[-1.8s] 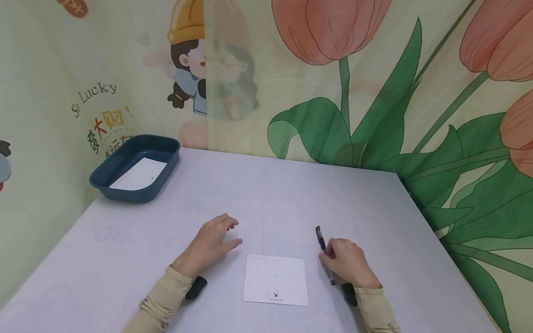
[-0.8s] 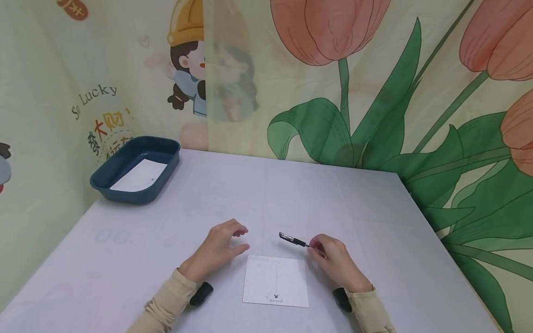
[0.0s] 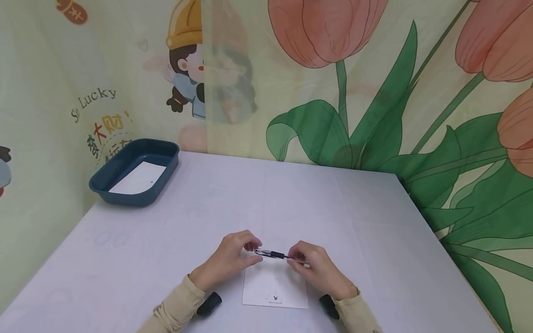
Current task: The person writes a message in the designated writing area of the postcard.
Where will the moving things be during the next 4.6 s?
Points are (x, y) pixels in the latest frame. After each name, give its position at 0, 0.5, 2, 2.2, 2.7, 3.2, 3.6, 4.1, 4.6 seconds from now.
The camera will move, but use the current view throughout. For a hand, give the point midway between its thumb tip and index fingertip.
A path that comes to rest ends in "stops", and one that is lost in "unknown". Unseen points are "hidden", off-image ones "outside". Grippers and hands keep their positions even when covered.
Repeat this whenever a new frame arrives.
black gel pen: (287, 257) (287, 257) (295, 251) (295, 253) (295, 254) (296, 254) (304, 250) (308, 248) (308, 249)
pen cap with black clip: (263, 253) (262, 254) (265, 250) (266, 251) (265, 251) (264, 251) (261, 244) (243, 233) (227, 218)
left hand: (260, 254) (261, 257) (265, 253) (265, 254) (266, 256) (266, 256) (256, 246) (239, 236) (224, 220)
right hand: (287, 262) (287, 261) (287, 253) (287, 254) (286, 255) (287, 255) (293, 252) (299, 248) (298, 247)

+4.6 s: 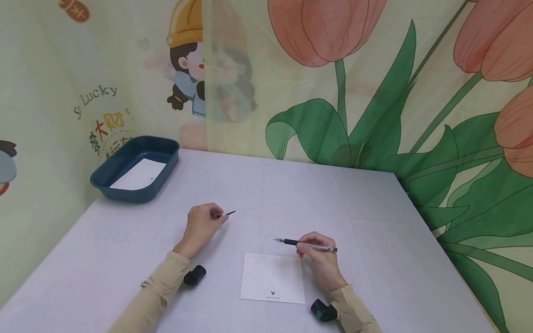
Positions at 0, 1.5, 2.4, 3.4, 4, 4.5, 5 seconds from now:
black gel pen: (306, 245) (306, 244) (306, 244) (304, 247) (304, 245) (300, 250) (288, 251)
white postcard: (272, 277) (272, 277) (272, 277) (273, 276) (277, 273) (281, 274) (284, 273)
left hand: (223, 216) (220, 225) (243, 269) (244, 275) (246, 274) (251, 276) (252, 277)
right hand: (296, 244) (296, 244) (297, 244) (293, 246) (292, 243) (282, 251) (270, 255)

